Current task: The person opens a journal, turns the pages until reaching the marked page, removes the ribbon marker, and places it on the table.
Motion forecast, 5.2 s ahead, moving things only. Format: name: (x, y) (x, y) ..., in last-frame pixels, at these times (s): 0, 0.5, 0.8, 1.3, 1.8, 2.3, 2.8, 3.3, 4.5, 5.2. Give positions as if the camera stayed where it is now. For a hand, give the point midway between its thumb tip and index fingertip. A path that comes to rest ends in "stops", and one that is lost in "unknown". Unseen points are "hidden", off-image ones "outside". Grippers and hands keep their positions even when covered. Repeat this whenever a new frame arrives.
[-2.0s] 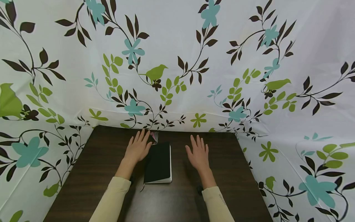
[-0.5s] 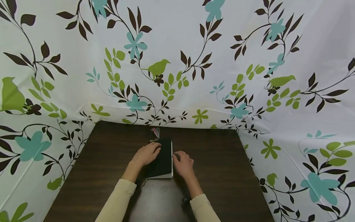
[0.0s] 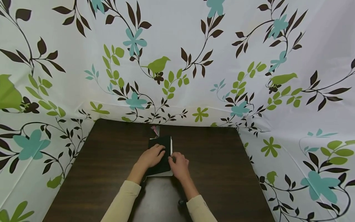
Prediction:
black journal with white pages: (160, 157) (160, 156) (159, 156) (158, 154) (157, 154) (157, 154) (154, 153) (150, 153) stops
left hand: (163, 152) (163, 150) (157, 147) (144, 145) (140, 146) (140, 144) (141, 150) (128, 154) (125, 154) (132, 153)
right hand: (167, 160) (165, 159) (157, 156) (160, 154) (166, 161) (163, 159) (145, 156) (147, 165) (159, 173) (151, 157)

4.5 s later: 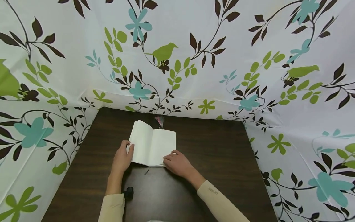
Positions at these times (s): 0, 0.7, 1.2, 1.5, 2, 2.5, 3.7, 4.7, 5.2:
left hand: (128, 145) (135, 145) (134, 143) (131, 143) (133, 143) (135, 146) stops
right hand: (162, 165) (154, 150) (139, 163) (151, 161) (159, 163) (162, 163) (163, 163) (163, 161) (164, 160)

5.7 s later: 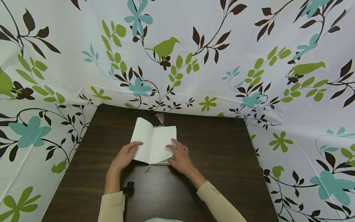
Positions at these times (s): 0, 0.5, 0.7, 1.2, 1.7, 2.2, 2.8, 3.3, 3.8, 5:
left hand: (137, 146) (137, 144) (136, 143) (131, 142) (129, 141) (129, 141) (129, 142) (133, 145) stops
right hand: (166, 153) (156, 148) (147, 155) (149, 158) (160, 161) (163, 163) (162, 147) (142, 157) (151, 158) (161, 154)

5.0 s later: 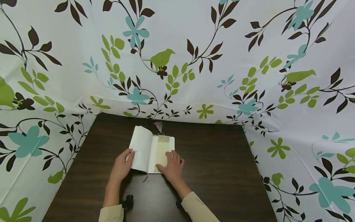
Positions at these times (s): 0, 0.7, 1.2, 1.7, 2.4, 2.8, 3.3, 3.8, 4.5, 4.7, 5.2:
cream bookmark with pink tassel: (162, 154) (172, 150) (187, 146) (188, 150) stops
left hand: (131, 153) (131, 152) (131, 152) (130, 148) (127, 148) (124, 149) unknown
right hand: (159, 161) (175, 155) (190, 151) (191, 156) (176, 155) (153, 168) (154, 170) (157, 173) stops

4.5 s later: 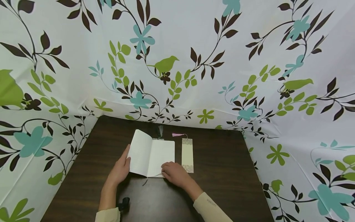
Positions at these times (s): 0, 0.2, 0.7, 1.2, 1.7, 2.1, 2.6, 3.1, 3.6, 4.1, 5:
left hand: (126, 152) (126, 152) (127, 152) (127, 151) (127, 151) (131, 154) (135, 157) (131, 160) stops
right hand: (159, 177) (160, 177) (159, 176) (161, 176) (164, 170) (166, 159) (144, 174) (149, 174) (156, 173) (158, 176) (161, 173)

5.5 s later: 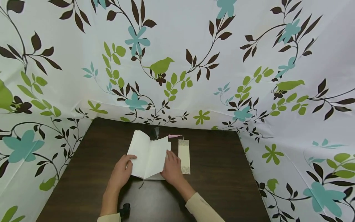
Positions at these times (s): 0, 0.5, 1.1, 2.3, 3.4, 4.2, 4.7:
right hand: (157, 162) (142, 174) (153, 175) (158, 179) (138, 174) (154, 176) (157, 179)

